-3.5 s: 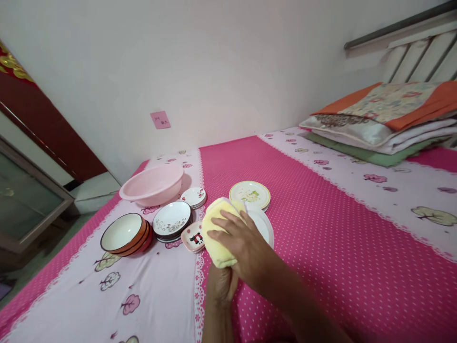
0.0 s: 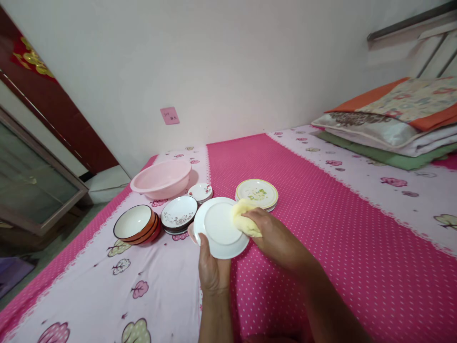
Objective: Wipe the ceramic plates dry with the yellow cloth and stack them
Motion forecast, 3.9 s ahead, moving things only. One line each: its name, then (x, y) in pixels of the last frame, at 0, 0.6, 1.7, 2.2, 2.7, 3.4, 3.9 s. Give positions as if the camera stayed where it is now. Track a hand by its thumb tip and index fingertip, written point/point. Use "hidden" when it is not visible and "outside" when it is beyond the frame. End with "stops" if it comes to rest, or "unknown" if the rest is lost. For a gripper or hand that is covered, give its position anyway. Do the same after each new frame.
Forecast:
yellow cloth: (245, 217) (262, 215) (210, 237) (242, 218) (209, 225) (240, 209) (263, 223)
plain white plate: (221, 228) (228, 222) (233, 227) (221, 230) (222, 232) (224, 234) (238, 231)
right hand: (248, 227)/(236, 218) (248, 214)/(243, 202) (225, 258)/(204, 242) (251, 236)/(234, 231) (215, 247)/(202, 230) (254, 221)/(246, 200) (251, 219)/(249, 209)

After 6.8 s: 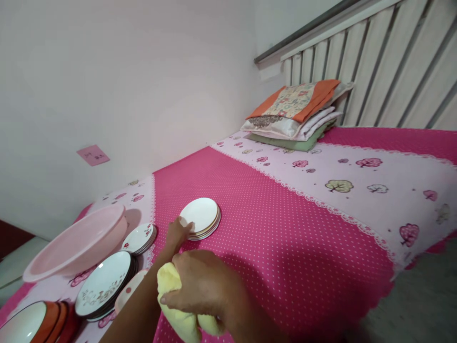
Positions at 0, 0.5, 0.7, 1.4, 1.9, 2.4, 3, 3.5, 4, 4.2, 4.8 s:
yellow cloth: (177, 303) (189, 304) (185, 307) (185, 306) (186, 306) (186, 304) (195, 292) (196, 285) (199, 225) (192, 220) (152, 275)
dark-rimmed floral plate: (104, 283) (104, 283) (104, 283) (106, 285) (105, 286) (98, 289) (148, 291) (160, 270) (160, 275) (157, 280) (144, 291)
left hand: (191, 221)/(186, 218) (158, 295)/(158, 289) (112, 342)/(116, 338) (98, 303)/(101, 308) (99, 297)/(103, 299) (94, 310)/(92, 305) (138, 313)/(138, 299) (152, 276)/(155, 261) (149, 286)/(144, 272) (138, 292)/(141, 275) (116, 304)/(134, 274)
right hand: (167, 302)/(176, 286) (175, 291)/(181, 281) (171, 298)/(177, 288) (173, 296)/(179, 284) (173, 296)/(177, 282) (175, 294)/(177, 285) (173, 269)/(180, 259) (181, 254)/(183, 246) (194, 223)/(205, 212) (185, 230)/(197, 211) (168, 304)/(154, 283)

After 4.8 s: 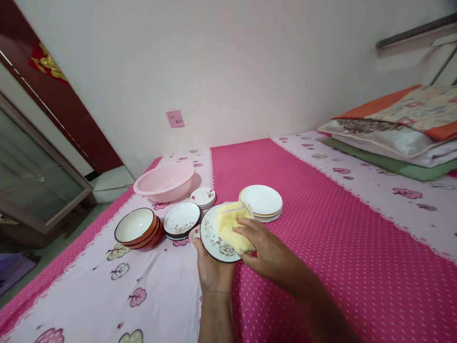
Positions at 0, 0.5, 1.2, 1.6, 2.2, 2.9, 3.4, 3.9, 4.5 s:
yellow cloth: (233, 225) (222, 231) (224, 251) (240, 216) (223, 244) (233, 247) (236, 217) (243, 244) (281, 192)
dark-rimmed floral plate: (224, 233) (242, 229) (225, 233) (238, 238) (232, 232) (219, 236) (238, 241) (223, 235) (252, 248)
left hand: (201, 232)/(211, 217) (214, 234)/(223, 220) (197, 238)/(215, 223) (210, 235)/(223, 220) (205, 236)/(221, 222) (193, 239)/(202, 223) (214, 235)/(224, 221) (195, 237)/(204, 220) (244, 234)/(246, 231)
right hand: (246, 252)/(233, 231) (239, 260)/(214, 235) (242, 262)/(223, 256) (250, 232)/(234, 220) (236, 255)/(219, 247) (250, 258)/(232, 258) (244, 232)/(230, 221) (254, 254)/(240, 251) (284, 210)/(286, 190)

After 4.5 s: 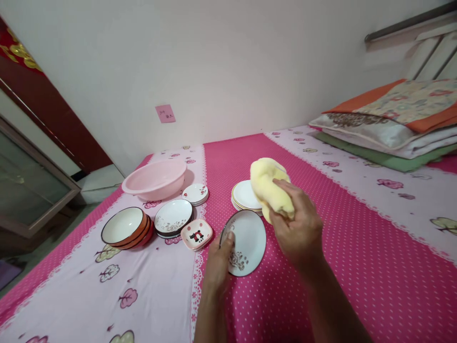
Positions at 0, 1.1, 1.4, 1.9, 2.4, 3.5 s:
yellow cloth: (270, 187) (270, 220) (258, 220) (264, 213) (224, 229) (221, 225)
dark-rimmed floral plate: (243, 243) (237, 244) (222, 229) (231, 220) (223, 235) hidden
left hand: (235, 230)/(237, 226) (216, 231)/(214, 222) (205, 227)/(206, 218) (218, 225)/(217, 225) (206, 226)/(217, 217) (235, 247)/(229, 226)
right hand: (273, 204)/(274, 184) (262, 228)/(250, 207) (249, 221)/(243, 207) (250, 215)/(252, 209) (226, 241)/(213, 227) (230, 253)/(207, 222)

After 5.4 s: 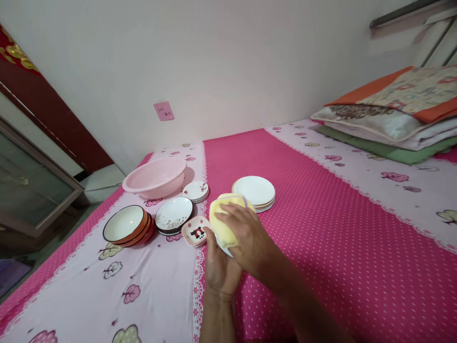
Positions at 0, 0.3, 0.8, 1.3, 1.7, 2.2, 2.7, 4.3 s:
yellow cloth: (228, 218) (247, 213) (223, 242) (239, 208) (247, 214) (203, 251) (234, 211) (227, 217)
dark-rimmed floral plate: (234, 234) (235, 227) (240, 232) (245, 236) (224, 226) (219, 224) (253, 236) (253, 227)
right hand: (234, 240)/(214, 216) (254, 228)/(238, 205) (238, 258)/(213, 240) (240, 233)/(226, 205) (253, 232)/(238, 206) (207, 279)/(187, 262) (237, 235)/(220, 209) (227, 240)/(209, 216)

